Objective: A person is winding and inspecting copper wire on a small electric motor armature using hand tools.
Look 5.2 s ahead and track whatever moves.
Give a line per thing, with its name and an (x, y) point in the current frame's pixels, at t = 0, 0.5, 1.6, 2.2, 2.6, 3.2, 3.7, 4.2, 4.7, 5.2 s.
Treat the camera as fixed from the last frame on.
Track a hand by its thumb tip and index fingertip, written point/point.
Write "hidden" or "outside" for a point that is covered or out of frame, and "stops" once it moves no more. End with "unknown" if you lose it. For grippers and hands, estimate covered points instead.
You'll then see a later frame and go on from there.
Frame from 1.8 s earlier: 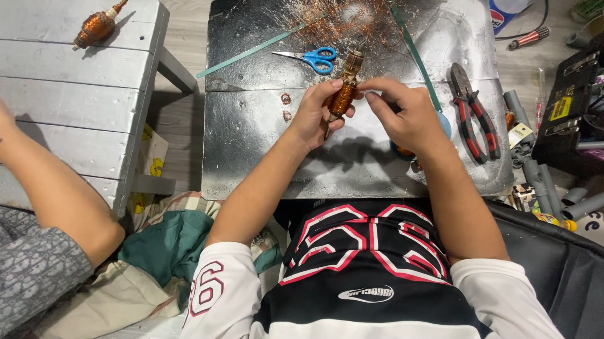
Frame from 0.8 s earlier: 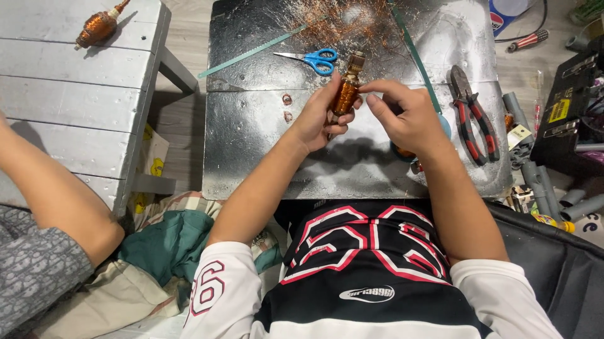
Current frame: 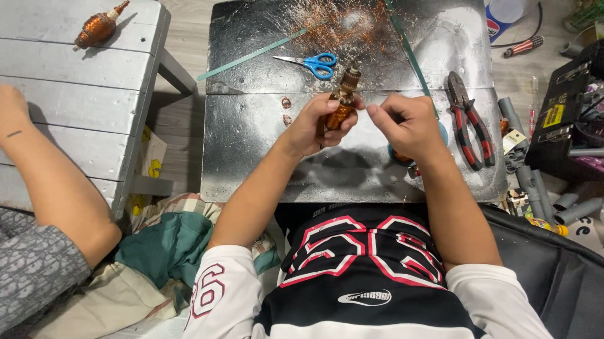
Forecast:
copper-wound motor armature: (340, 109) (344, 112) (351, 105) (345, 103) (346, 102) (349, 100) (350, 103) (355, 106) (347, 95) (343, 92)
left hand: (337, 100)/(360, 103) (338, 96)/(346, 96) (349, 90)/(349, 95) (340, 88)/(350, 90) (340, 88)/(354, 84) (337, 79)/(350, 85) (354, 91)/(356, 91) (350, 91)/(361, 93) (335, 75)/(350, 85) (333, 76)/(354, 81)
right hand: (371, 105)/(381, 127) (370, 104)/(379, 125) (371, 98)/(375, 110) (372, 98)/(362, 96) (373, 97)/(363, 93) (376, 97)/(368, 92) (370, 102)/(373, 109) (372, 104)/(376, 117) (369, 105)/(370, 118) (381, 96)/(384, 117)

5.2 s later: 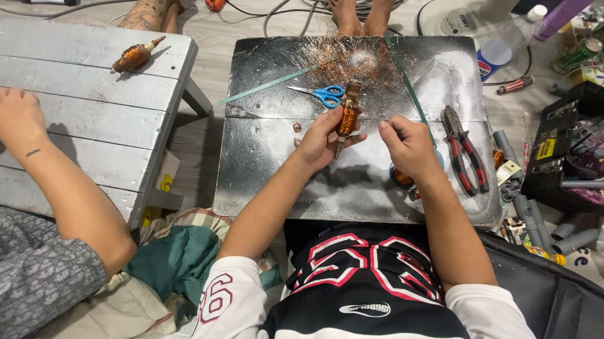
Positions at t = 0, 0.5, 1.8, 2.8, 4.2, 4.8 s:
left hand: (339, 104)/(357, 109) (335, 103)/(350, 106) (339, 110)/(338, 101) (350, 116)/(346, 112) (347, 115)/(347, 108) (342, 109)/(343, 111)
right hand: (382, 123)/(385, 142) (376, 127)/(384, 148) (382, 122)/(384, 142) (373, 127)/(371, 116) (379, 127)/(369, 120) (373, 131)/(362, 127)

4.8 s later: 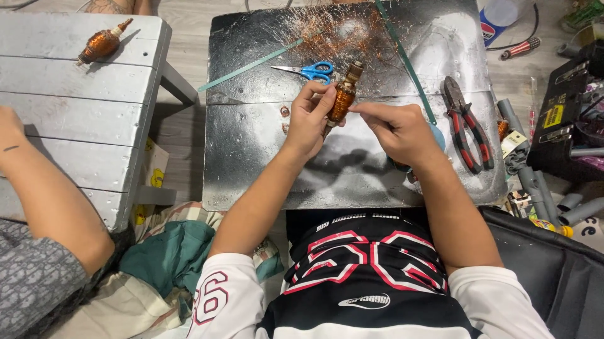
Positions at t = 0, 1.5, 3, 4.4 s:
copper-wound motor armature: (341, 103) (355, 111) (347, 114) (330, 106)
left hand: (331, 89)/(333, 91) (353, 115)/(350, 102) (347, 116)/(346, 95) (316, 94)/(325, 83)
right hand: (364, 111)/(353, 107) (404, 95)/(389, 99) (375, 116)/(379, 91) (390, 100)/(382, 100)

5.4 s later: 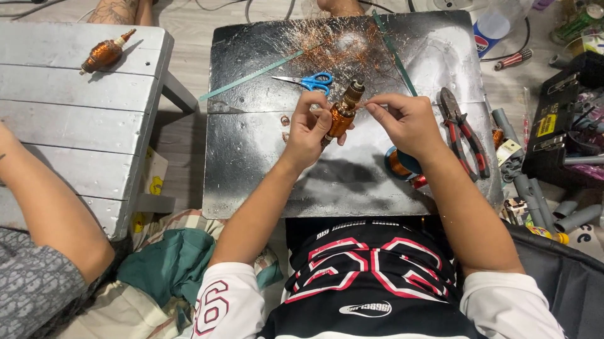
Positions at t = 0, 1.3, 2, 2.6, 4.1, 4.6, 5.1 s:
copper-wound motor armature: (341, 119) (328, 110) (335, 112) (341, 111) (345, 117) (342, 113) (339, 115)
left hand: (325, 110)/(325, 108) (328, 101)/(318, 93) (323, 97)/(339, 96) (341, 100)/(341, 102) (338, 103)/(353, 105) (331, 98)/(337, 95) (329, 97)/(325, 104)
right hand: (370, 105)/(368, 104) (380, 96)/(377, 99) (383, 98)/(378, 100) (370, 103)/(366, 103) (366, 106)/(365, 115) stops

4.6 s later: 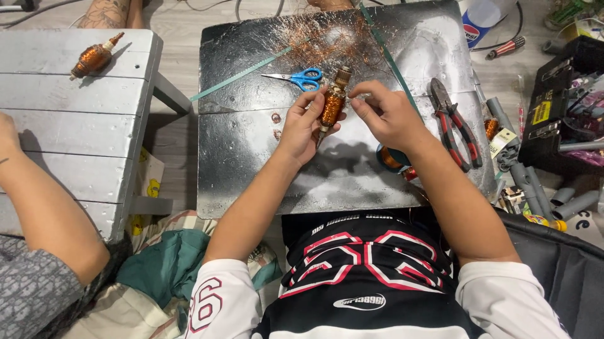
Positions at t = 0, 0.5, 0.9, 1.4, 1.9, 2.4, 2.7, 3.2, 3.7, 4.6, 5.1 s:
left hand: (319, 94)/(326, 91) (318, 93)/(314, 100) (316, 95)/(312, 100) (333, 110)/(319, 96) (332, 113)/(324, 100) (327, 104)/(332, 100) (324, 100)/(327, 97) (321, 98)/(322, 93) (316, 95)/(317, 92) (316, 96)/(316, 92) (311, 89)/(333, 100)
right hand: (356, 100)/(352, 96) (353, 102)/(352, 107) (355, 103)/(353, 108) (355, 102)/(355, 108) (354, 105)/(348, 102) (355, 104)/(353, 106) (353, 105)/(357, 109) (356, 106)/(351, 109) (355, 107)/(350, 109) (361, 100)/(350, 104) (355, 105)/(345, 100)

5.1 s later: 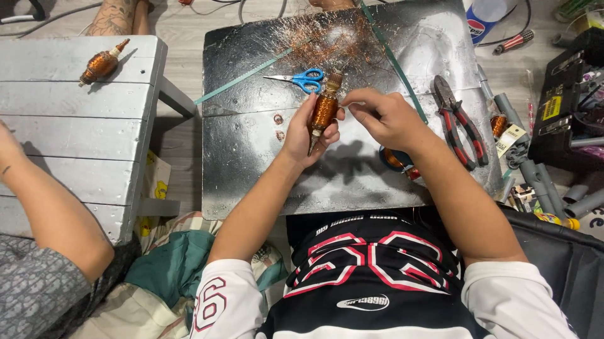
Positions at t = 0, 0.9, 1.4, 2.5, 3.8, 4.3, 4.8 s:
left hand: (310, 91)/(332, 101) (318, 97)/(333, 102) (325, 101)/(335, 101) (323, 93)/(344, 100) (316, 91)/(340, 100) (323, 97)/(338, 97) (322, 98)/(335, 102)
right hand: (353, 105)/(343, 100) (354, 105)/(353, 109) (355, 104)/(353, 109) (353, 104)/(344, 103) (353, 103)/(359, 124) (349, 106)/(361, 127) (349, 109)/(362, 129)

